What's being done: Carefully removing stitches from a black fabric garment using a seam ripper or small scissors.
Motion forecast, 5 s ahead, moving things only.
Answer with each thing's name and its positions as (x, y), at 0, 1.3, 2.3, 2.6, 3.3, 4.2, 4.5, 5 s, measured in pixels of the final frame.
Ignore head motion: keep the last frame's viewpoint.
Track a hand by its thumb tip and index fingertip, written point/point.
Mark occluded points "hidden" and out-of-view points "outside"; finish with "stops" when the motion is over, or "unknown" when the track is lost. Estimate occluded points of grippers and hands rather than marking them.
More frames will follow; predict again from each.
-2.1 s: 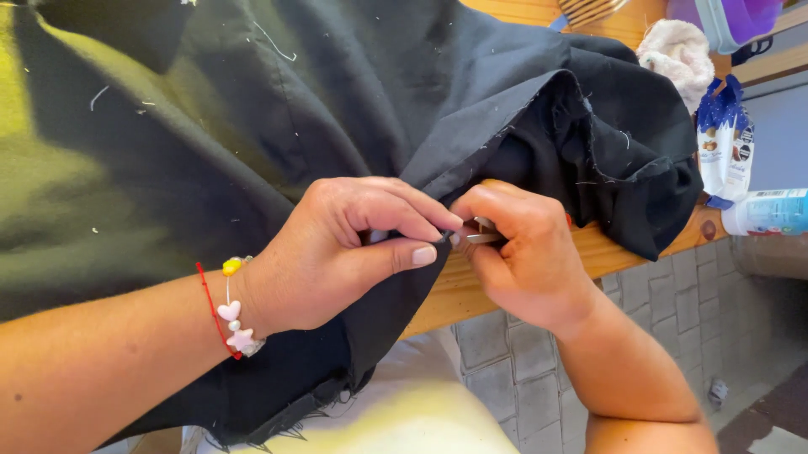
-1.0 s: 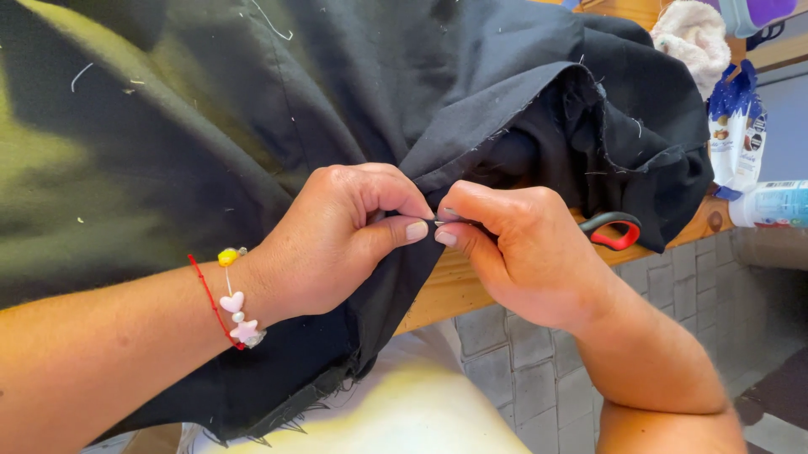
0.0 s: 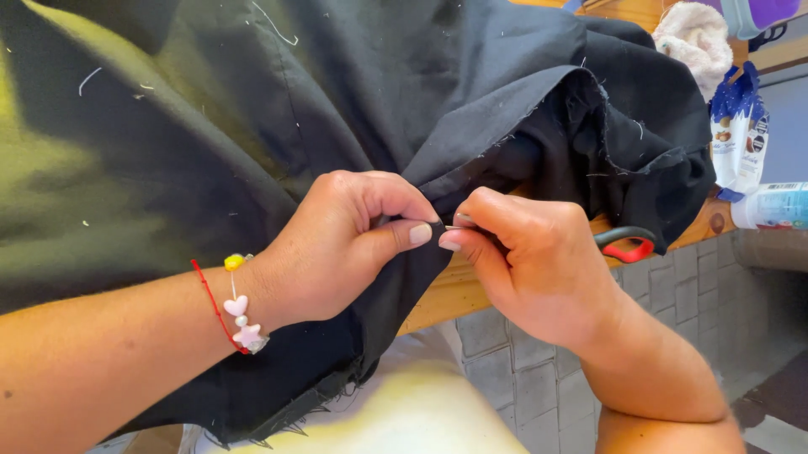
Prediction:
small red and black scissors: (545, 236) (532, 226) (541, 219) (538, 213) (542, 215) (543, 218) (595, 207) (555, 236)
left hand: (425, 232)/(436, 238) (420, 231)/(435, 235) (428, 235)/(430, 245) (431, 237)/(430, 246) (431, 237)/(423, 248) (425, 240)/(430, 248) (426, 238)/(427, 242) (426, 236)/(433, 237)
right hand: (450, 228)/(472, 240) (472, 220)/(461, 217) (458, 220)/(444, 218) (451, 221)/(445, 233) (445, 224)/(444, 228) (447, 223)/(446, 233) (504, 184)/(497, 172) (465, 228)/(471, 235)

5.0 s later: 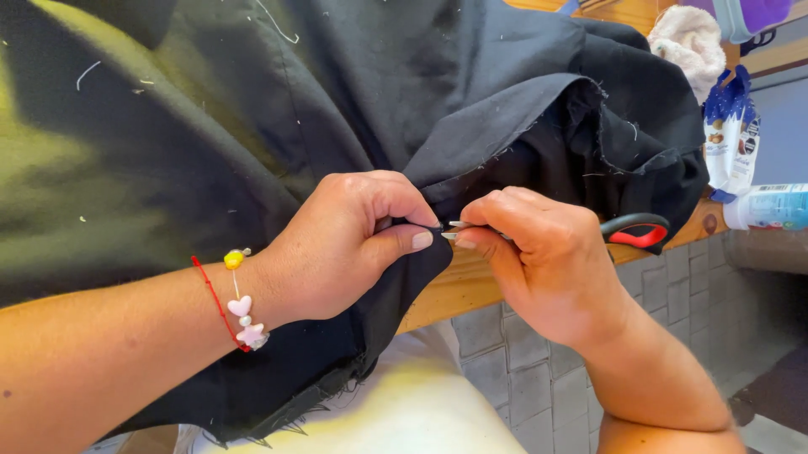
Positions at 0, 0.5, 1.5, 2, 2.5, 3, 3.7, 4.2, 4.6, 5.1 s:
small red and black scissors: (555, 233) (543, 234) (547, 238) (526, 235) (546, 224) (522, 254) (592, 201) (525, 159) stops
left hand: (426, 234)/(433, 235) (430, 238)/(433, 239) (431, 240)/(434, 244) (431, 242)/(433, 246) (432, 239)/(433, 243) (409, 244)/(403, 256) (427, 231)/(423, 237) (418, 219)/(417, 226) (420, 223)/(425, 224) (411, 229)/(402, 233)
right hand: (466, 226)/(472, 232) (452, 232)/(472, 234) (454, 234)/(476, 237) (456, 227)/(466, 221) (452, 221)/(448, 229) (465, 248)/(455, 266) (523, 180)/(500, 141) (454, 244)/(468, 184) (420, 227)/(454, 229) (456, 208)/(477, 219)

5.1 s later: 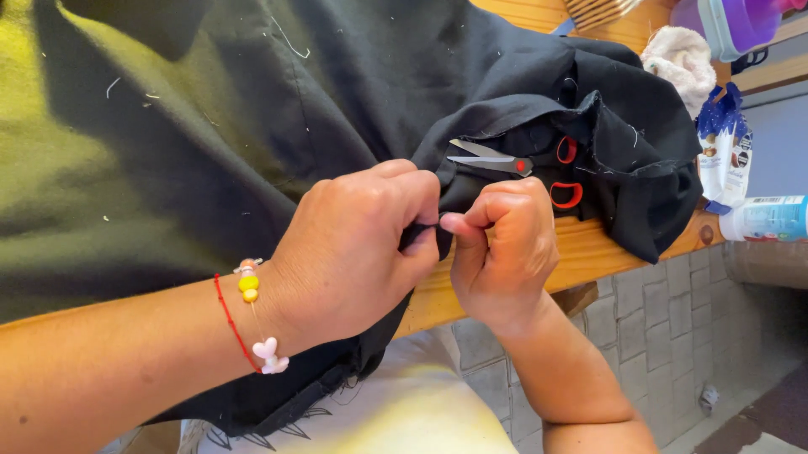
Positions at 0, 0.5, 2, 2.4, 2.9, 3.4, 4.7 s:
left hand: (416, 233)/(407, 236) (439, 257)/(422, 251) (433, 238)/(433, 262) (397, 214)/(406, 227) (388, 213)/(367, 238) (436, 250)/(424, 200) (447, 257)/(394, 289)
right hand: (459, 212)/(478, 224) (503, 234)/(508, 238) (497, 252)/(511, 258) (513, 242)/(522, 225) (479, 223)/(484, 225) (470, 229)/(475, 229) (454, 267)/(479, 263)

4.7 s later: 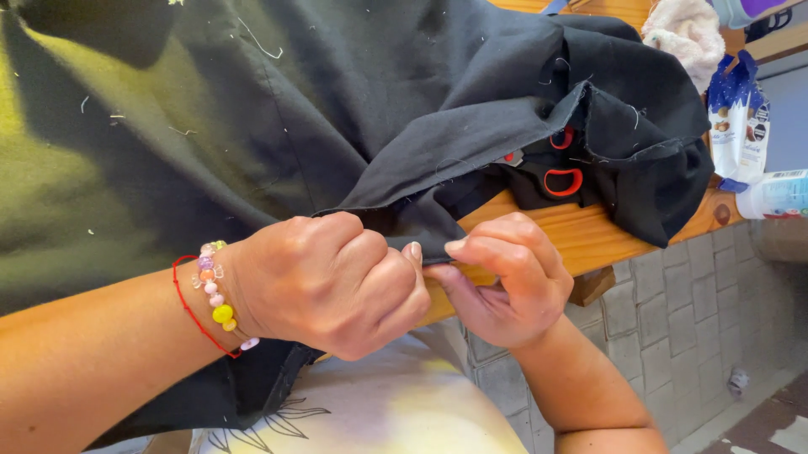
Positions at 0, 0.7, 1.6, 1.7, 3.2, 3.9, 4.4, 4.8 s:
left hand: (422, 252)/(372, 287) (425, 253)/(380, 283) (422, 260)/(394, 267) (421, 259)/(402, 260) (402, 255)/(386, 260) (321, 194)/(345, 192) (338, 214)/(356, 219) (364, 212)/(315, 224)
right hand: (436, 262)/(461, 256) (440, 266)/(457, 238) (439, 251)/(440, 252) (439, 255)/(439, 257) (476, 238)/(484, 249) (508, 224)/(511, 227) (432, 238)/(436, 240) (444, 232)/(446, 231)

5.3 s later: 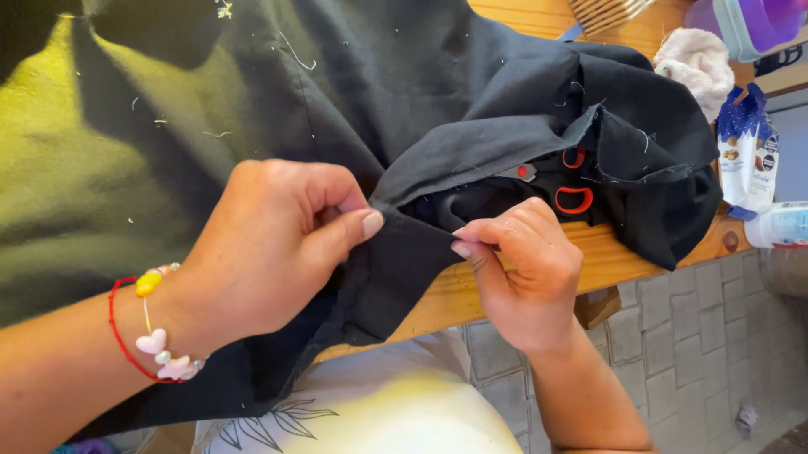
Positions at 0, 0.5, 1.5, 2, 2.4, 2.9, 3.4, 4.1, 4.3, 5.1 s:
left hand: (375, 217)/(355, 244) (406, 233)/(389, 257) (393, 231)/(393, 251) (353, 246)/(371, 269) (364, 232)/(360, 247) (371, 233)/(355, 244) (422, 237)/(424, 257) (429, 242)/(425, 262) (429, 244)/(427, 264) (425, 245)/(418, 269)
right hand: (462, 230)/(461, 240) (456, 238)/(452, 245) (469, 231)/(475, 242) (458, 235)/(462, 249) (462, 233)/(467, 245) (460, 230)/(463, 244) (451, 244)/(464, 241) (454, 260)/(446, 266) (454, 257)/(444, 263) (445, 250)/(444, 252)

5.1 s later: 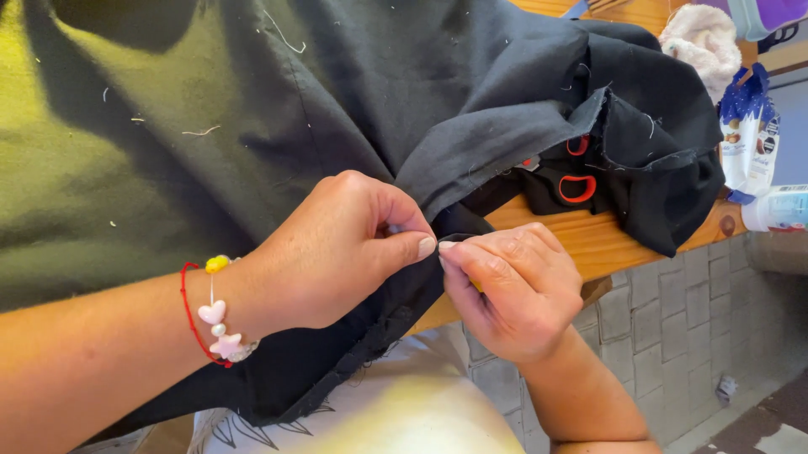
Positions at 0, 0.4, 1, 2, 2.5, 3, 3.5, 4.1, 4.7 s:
left hand: (428, 242)/(420, 267) (418, 241)/(414, 264) (408, 233)/(427, 253) (425, 239)/(420, 264) (404, 242)/(407, 263) (410, 240)/(416, 264) (406, 261)/(407, 263) (399, 256)/(392, 264) (404, 254)/(391, 245)
right hand: (450, 249)/(449, 250) (465, 252)/(463, 256) (455, 246)/(457, 221) (443, 247)/(446, 252) (456, 264)/(460, 266) (419, 319)/(456, 251) (468, 252)/(462, 263) (459, 265)/(448, 276) (487, 285)/(479, 300)

